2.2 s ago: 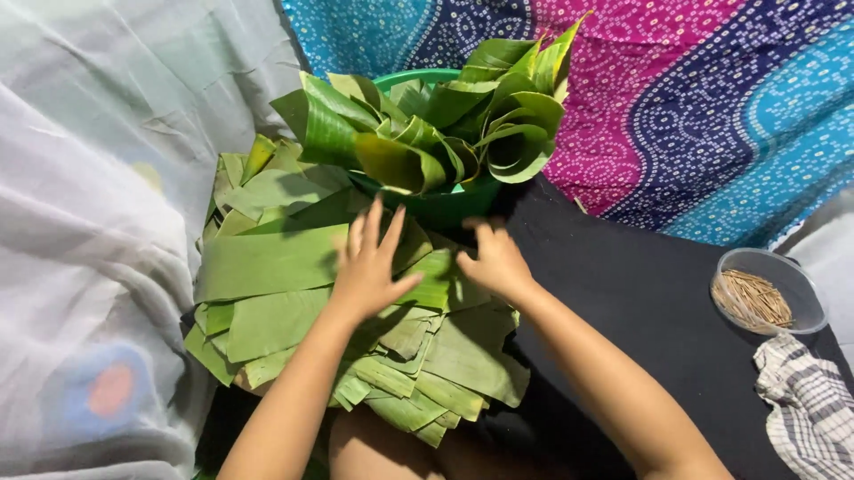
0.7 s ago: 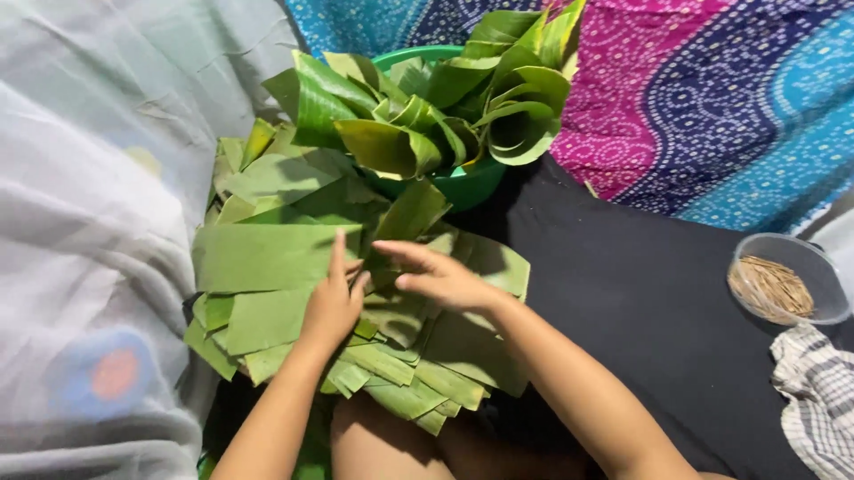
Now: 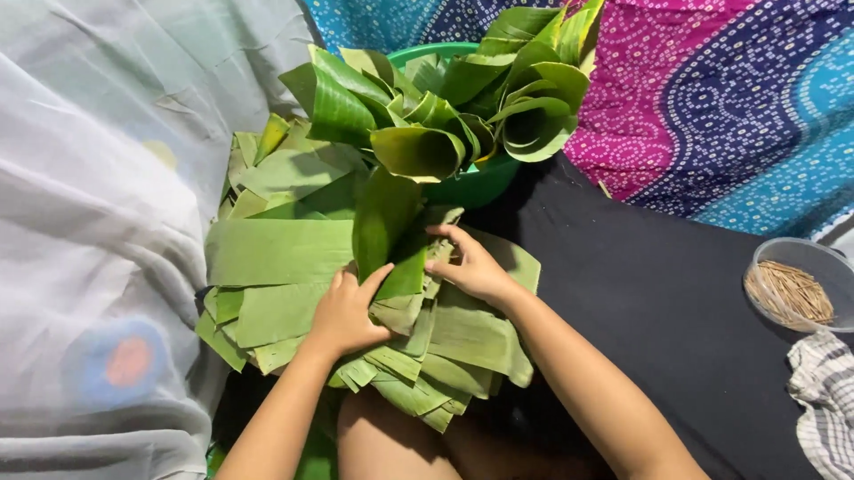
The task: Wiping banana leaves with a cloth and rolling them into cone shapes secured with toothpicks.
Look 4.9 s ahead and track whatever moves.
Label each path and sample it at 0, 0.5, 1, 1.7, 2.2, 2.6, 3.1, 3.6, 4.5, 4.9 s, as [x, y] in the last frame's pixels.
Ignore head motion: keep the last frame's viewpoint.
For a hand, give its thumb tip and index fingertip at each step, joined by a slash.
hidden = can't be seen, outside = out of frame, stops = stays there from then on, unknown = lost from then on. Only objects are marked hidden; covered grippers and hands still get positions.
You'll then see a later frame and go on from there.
banana leaf sheet for a cone: hidden [406, 299] [399, 302] [617, 326] [726, 339] stops
white checkered cloth: [823, 400] [823, 400] [823, 400] [823, 400] outside outside [637, 329] [797, 371] outside outside
small bunch of banana leaf pieces: [398, 253] [365, 228] [361, 222] [402, 255] stops
left hand: [398, 335]/[390, 265] [351, 259]/[355, 277] [357, 241]/[333, 259] [511, 355]/[525, 322] [536, 360]/[544, 331] [544, 366]/[544, 329] [520, 352]/[530, 325] [537, 382]/[540, 332] [533, 376]/[561, 343] [534, 379]/[564, 327]
right hand: [428, 268]/[429, 231] [462, 275]/[456, 244] [438, 264]/[440, 263] [696, 293]/[686, 290] [814, 443]/[850, 388] outside [547, 347]/[547, 297] [736, 384]/[730, 342] [763, 471]/[721, 380] [783, 460]/[744, 384]

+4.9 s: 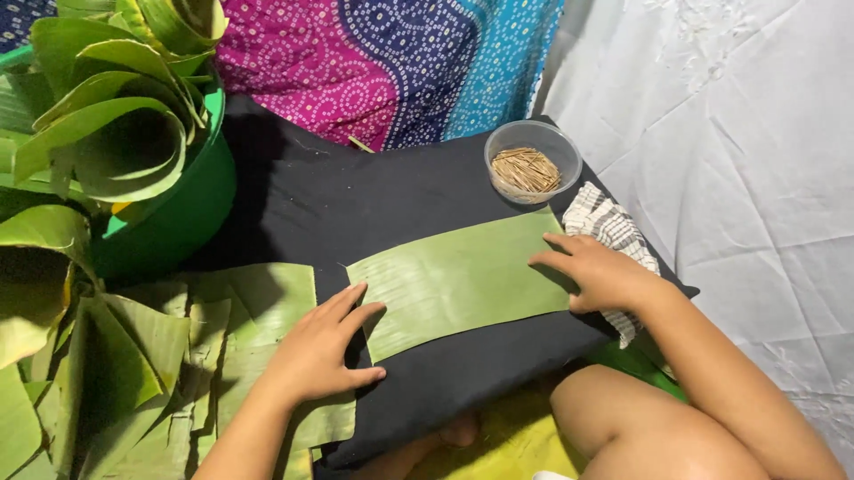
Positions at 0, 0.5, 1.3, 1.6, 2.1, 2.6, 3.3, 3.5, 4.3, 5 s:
banana leaf sheet for a cone: [460, 280] [454, 279] [455, 291] [509, 266] [509, 266] [509, 266] [509, 266] [468, 282] [435, 285] [432, 285]
white checkered cloth: [608, 243] [608, 243] [608, 243] [594, 250] [497, 302] [427, 319] [605, 266] [626, 257] stops
left hand: [377, 375]/[379, 305] [366, 364]/[381, 311] [335, 306]/[299, 246] [347, 341]/[338, 302] [353, 350]/[338, 296] [357, 358]/[341, 304] [374, 373]/[379, 313] [353, 344]/[369, 312] [304, 310]/[321, 280] [332, 307]/[294, 243]
right hand: [581, 302]/[536, 260] [570, 279]/[549, 254] [552, 207]/[559, 199] [585, 242]/[602, 200] [509, 251]/[494, 216] [397, 327]/[371, 284] [590, 250]/[572, 221] [571, 243]/[559, 222] [560, 209]/[537, 243] [461, 296]/[459, 283]

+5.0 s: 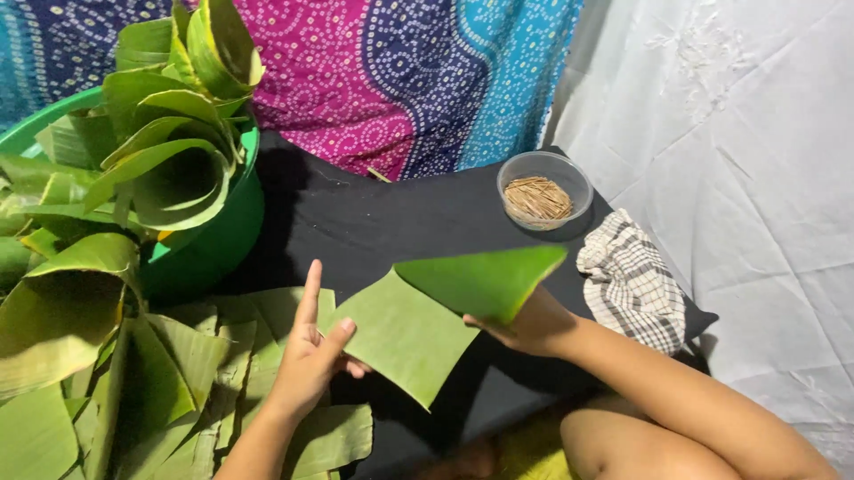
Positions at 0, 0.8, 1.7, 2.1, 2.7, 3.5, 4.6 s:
banana leaf sheet for a cone: [447, 307] [532, 318] [537, 273] [517, 179] [500, 165] [489, 159] [499, 163]
left hand: [349, 328]/[314, 267] [455, 388]/[455, 314] [458, 315]/[484, 324] [430, 237]/[467, 248] [471, 215]/[480, 205] [468, 210]/[479, 197] [482, 220]/[486, 195]
right hand: [472, 318]/[470, 305] [501, 333]/[480, 335] [501, 311]/[489, 300] [575, 171]/[572, 162] [512, 218]/[518, 215] [506, 190]/[508, 183] [510, 199]/[507, 202]

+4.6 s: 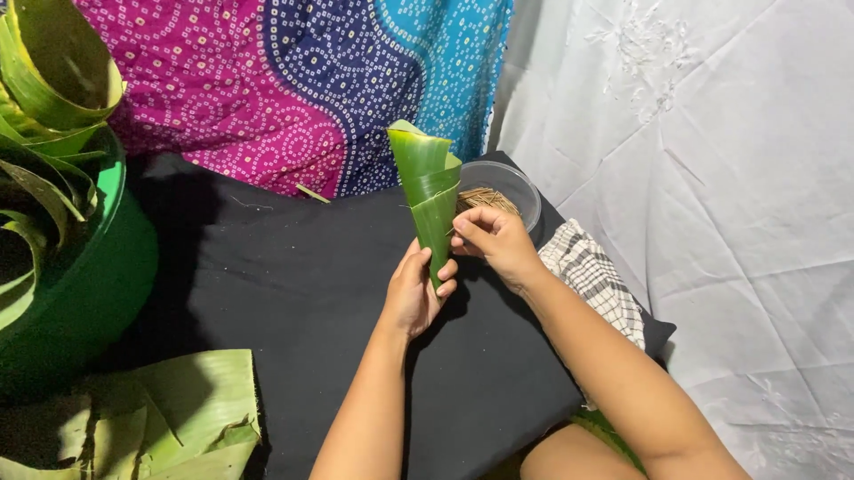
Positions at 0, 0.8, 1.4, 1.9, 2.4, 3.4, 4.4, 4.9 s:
banana leaf sheet for a cone: [428, 197] [427, 195] [424, 196] [469, 195] [463, 182] [236, 227] hidden hidden
left hand: [430, 249]/[434, 218] [436, 254]/[442, 226] [435, 245]/[439, 242] [419, 243]/[444, 245] [423, 237]/[442, 256] [259, 261]/[194, 174] outside outside
right hand: [460, 222]/[458, 224] [445, 238]/[444, 238] [448, 229]/[445, 221] [444, 238]/[495, 176] [472, 236]/[494, 164] [331, 181]/[310, 145] outside [109, 177]/[79, 135]

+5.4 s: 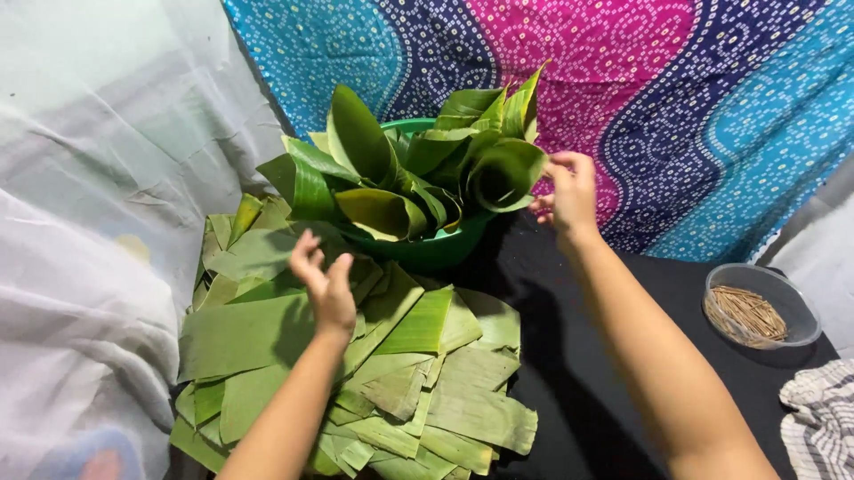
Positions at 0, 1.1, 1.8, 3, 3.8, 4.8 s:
banana leaf sheet for a cone: [358, 136] [335, 132] [373, 115] [400, 86] [415, 97] [410, 87]
green basin of leaf cones: [414, 196] [420, 203] [419, 209] [418, 197] [403, 197] [410, 178]
small bunch of banana leaf pieces: [407, 340] [407, 340] [407, 340] [407, 340] [407, 340] [376, 320]
left hand: [345, 253]/[307, 234] [371, 259]/[370, 248] [331, 222]/[340, 227] [364, 264]/[350, 245] [333, 235]/[326, 237] [323, 369]/[330, 335]
right hand: [550, 162]/[553, 155] [524, 205]/[514, 215] [438, 259]/[446, 257] [501, 207]/[507, 215] [454, 223]/[463, 231] [442, 301]/[440, 278]

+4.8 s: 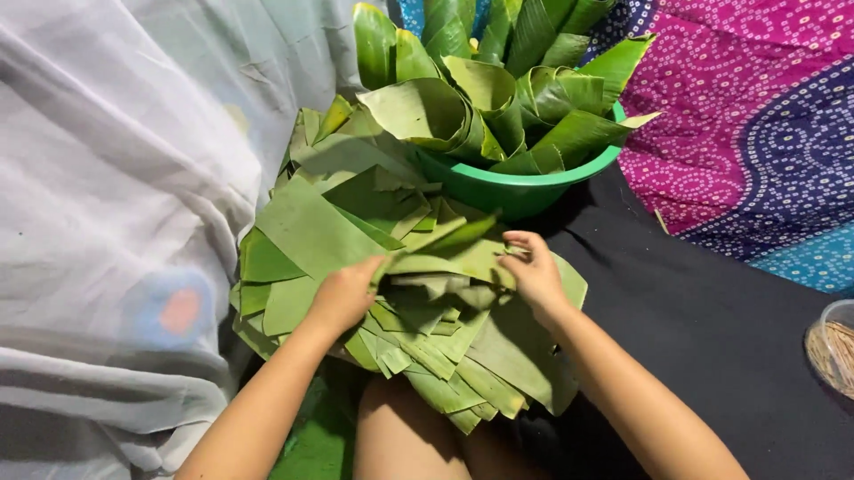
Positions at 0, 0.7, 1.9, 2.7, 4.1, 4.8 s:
small bunch of banana leaf pieces: [434, 256] [355, 245] hidden hidden hidden hidden
large stack of banana leaf pieces: [347, 160] [347, 160] [346, 143] [336, 171] [333, 158] [285, 29]
left hand: [369, 289]/[383, 260] [313, 282]/[285, 258] [361, 298]/[294, 262] [376, 245]/[369, 254] [315, 185]/[275, 175] [239, 120]/[179, 76]
right hand: [500, 259]/[505, 236] [456, 244]/[440, 224] [441, 215]/[424, 179] [473, 239]/[463, 192] [372, 157]/[395, 156] [344, 80]/[363, 46]

